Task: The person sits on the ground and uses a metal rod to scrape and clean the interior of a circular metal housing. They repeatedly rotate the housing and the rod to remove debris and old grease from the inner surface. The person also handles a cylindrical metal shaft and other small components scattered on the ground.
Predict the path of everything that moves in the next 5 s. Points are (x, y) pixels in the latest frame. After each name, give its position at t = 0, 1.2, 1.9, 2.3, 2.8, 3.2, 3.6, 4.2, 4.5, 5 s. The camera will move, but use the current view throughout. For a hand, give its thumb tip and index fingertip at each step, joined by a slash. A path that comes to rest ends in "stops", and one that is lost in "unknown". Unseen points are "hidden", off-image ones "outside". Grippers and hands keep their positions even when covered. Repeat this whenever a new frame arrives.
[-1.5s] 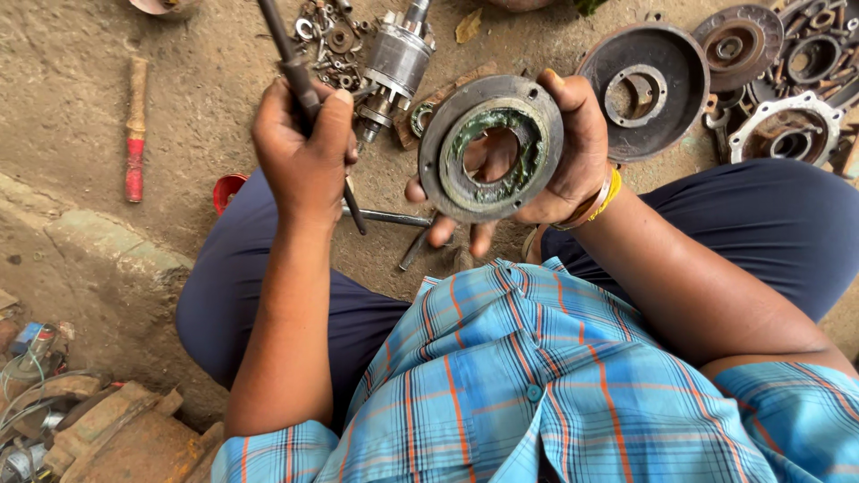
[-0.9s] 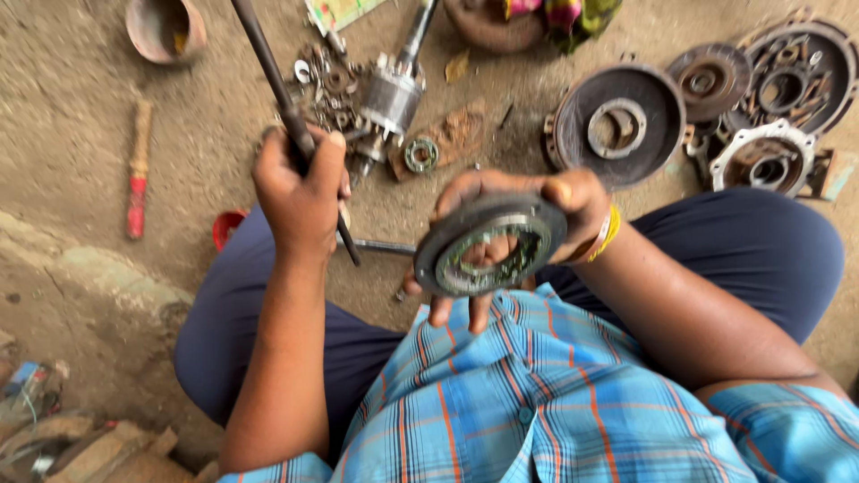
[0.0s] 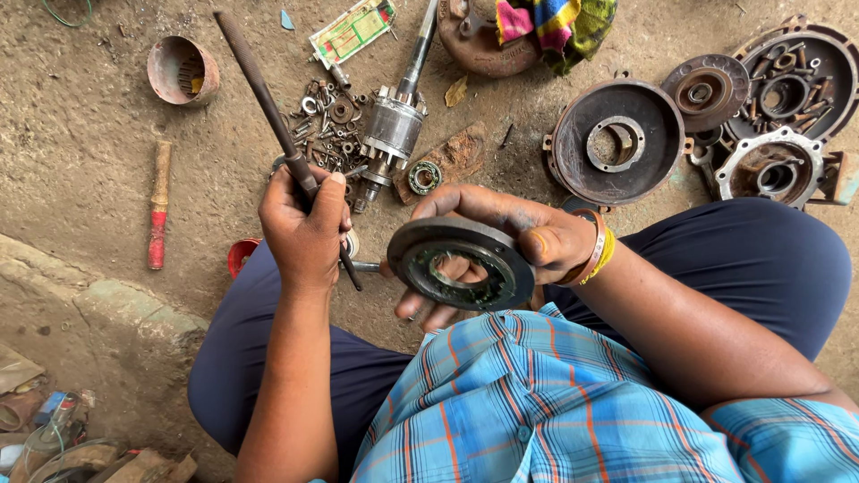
round greasy metal bearing cover: (460, 266) (463, 231) (492, 207) (479, 205) (456, 217) (444, 218) (452, 218) (456, 223) (473, 192) (469, 185)
long metal rod tap wrench: (309, 185) (317, 189) (329, 222) (332, 237) (352, 233) (356, 229) (373, 233) (386, 235) (397, 232) (390, 228)
left hand: (338, 176)/(327, 183) (348, 179)/(333, 183) (361, 207)/(342, 216) (366, 220)/(348, 227) (381, 217)/(359, 217) (382, 211)/(357, 211) (398, 226)/(368, 219) (407, 235)/(377, 221) (412, 237)/(386, 216) (412, 237)/(390, 216)
right hand: (537, 239)/(410, 222) (546, 180)/(403, 207) (564, 137)/(434, 193) (552, 159)/(433, 173) (524, 201)/(419, 172) (507, 226)/(426, 165) (507, 224)/(428, 164) (502, 225)/(440, 167) (518, 130)/(445, 143) (517, 243)/(470, 202)

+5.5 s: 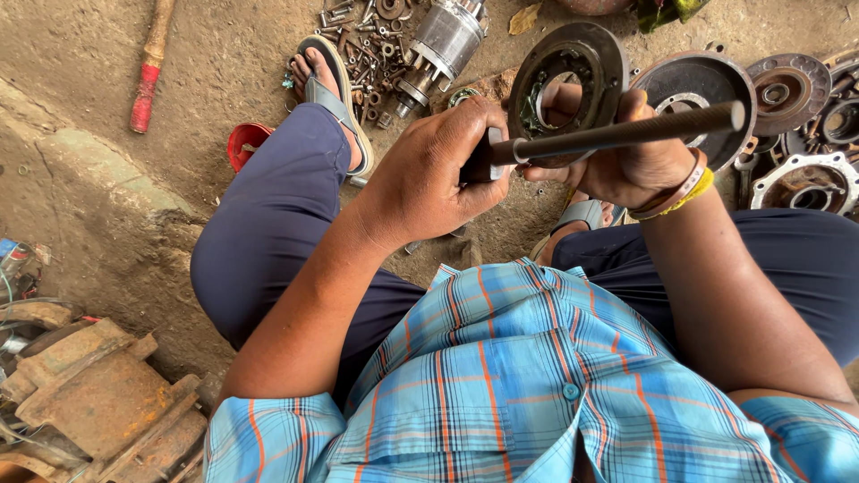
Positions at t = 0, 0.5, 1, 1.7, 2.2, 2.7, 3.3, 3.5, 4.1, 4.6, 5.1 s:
round greasy metal bearing cover: (566, 94) (543, 113) (531, 130) (531, 127) (527, 122) (522, 111) (555, 82) (560, 85) (516, 132) (515, 155) (517, 155)
long metal rod tap wrench: (490, 154) (496, 159) (490, 149) (489, 127) (460, 112) (454, 105) (468, 115) (469, 115) (456, 115) (464, 115) (471, 119)
left hand: (506, 172)/(499, 141) (514, 174)/(503, 147) (516, 167)/(503, 139) (519, 136)/(502, 122) (499, 111)/(482, 109) (494, 113)/(480, 109) (500, 125)/(493, 126) (497, 125)/(492, 133) (491, 122)/(480, 120) (497, 118)/(474, 100) (485, 132)/(471, 84)
right hand: (647, 96)/(537, 96) (620, 51)/(529, 100) (576, 66)/(498, 96) (571, 77)/(523, 63) (570, 135)/(534, 44) (530, 185)/(537, 42) (531, 149)/(560, 72) (533, 140)/(552, 87) (521, 195)/(528, 63) (559, 145)/(498, 119) (557, 91)/(486, 145)

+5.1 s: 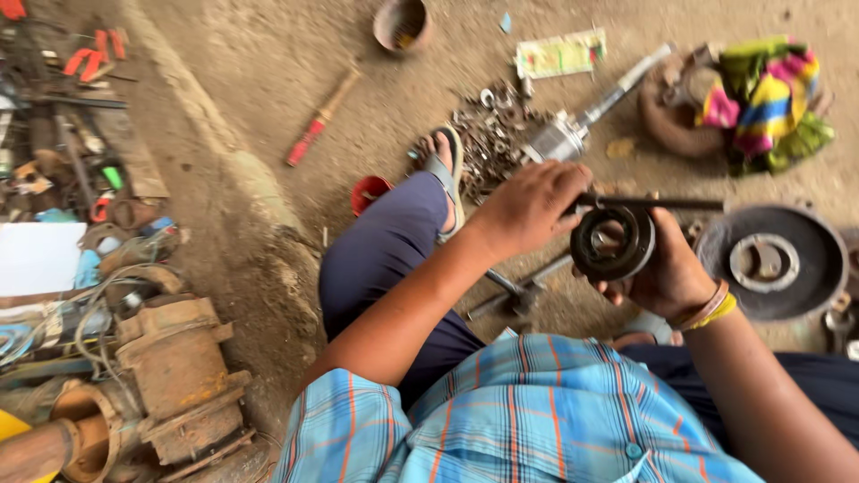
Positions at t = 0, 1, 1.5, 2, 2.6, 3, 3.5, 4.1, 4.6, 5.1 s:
round greasy metal bearing cover: (612, 240) (643, 199) (652, 191) (628, 199) (627, 196) (639, 192) (629, 195) (634, 194) (633, 205) (633, 192)
long metal rod tap wrench: (580, 201) (650, 143) (690, 122) (634, 134) (657, 167) (660, 150) (632, 138) (632, 109) (632, 166) (654, 125)
left hand: (588, 215)/(588, 175) (659, 139)/(725, 131) (664, 123)/(670, 70) (675, 145)/(617, 134) (618, 164)/(698, 155) (610, 118)/(717, 101) (636, 168)/(636, 119) (643, 120)/(598, 86) (603, 149)/(697, 143) (692, 123)/(675, 67)
right hand: (660, 197)/(585, 226) (717, 160)/(606, 175) (733, 166)/(621, 162) (701, 175)/(606, 175) (707, 159)/(600, 171) (721, 164)/(620, 180) (706, 164)/(603, 181) (702, 173)/(616, 172) (700, 170)/(598, 171) (695, 173)/(607, 154)

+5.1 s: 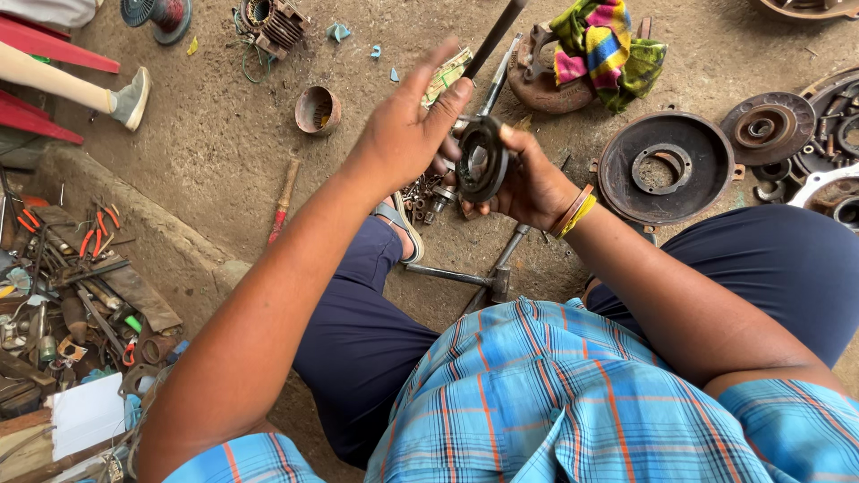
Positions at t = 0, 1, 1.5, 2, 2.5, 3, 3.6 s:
round greasy metal bearing cover: (481, 160) (489, 155) (501, 136) (513, 124) (479, 160) stops
long metal rod tap wrench: (450, 105) (457, 111) (477, 79) (493, 52) (460, 106) (439, 135) (441, 136)
left hand: (461, 92)/(449, 52) (455, 24)/(480, 36) (388, 73)/(409, 69) (474, 168)/(446, 84) (472, 61)/(504, 27) (392, 15)/outside (377, 39)/(396, 4)
right hand: (508, 124)/(451, 139) (523, 110)/(462, 140) (547, 92)/(466, 116) (559, 86)/(487, 108) (514, 118)/(455, 133) (516, 126)/(456, 136) (515, 129)/(454, 133)

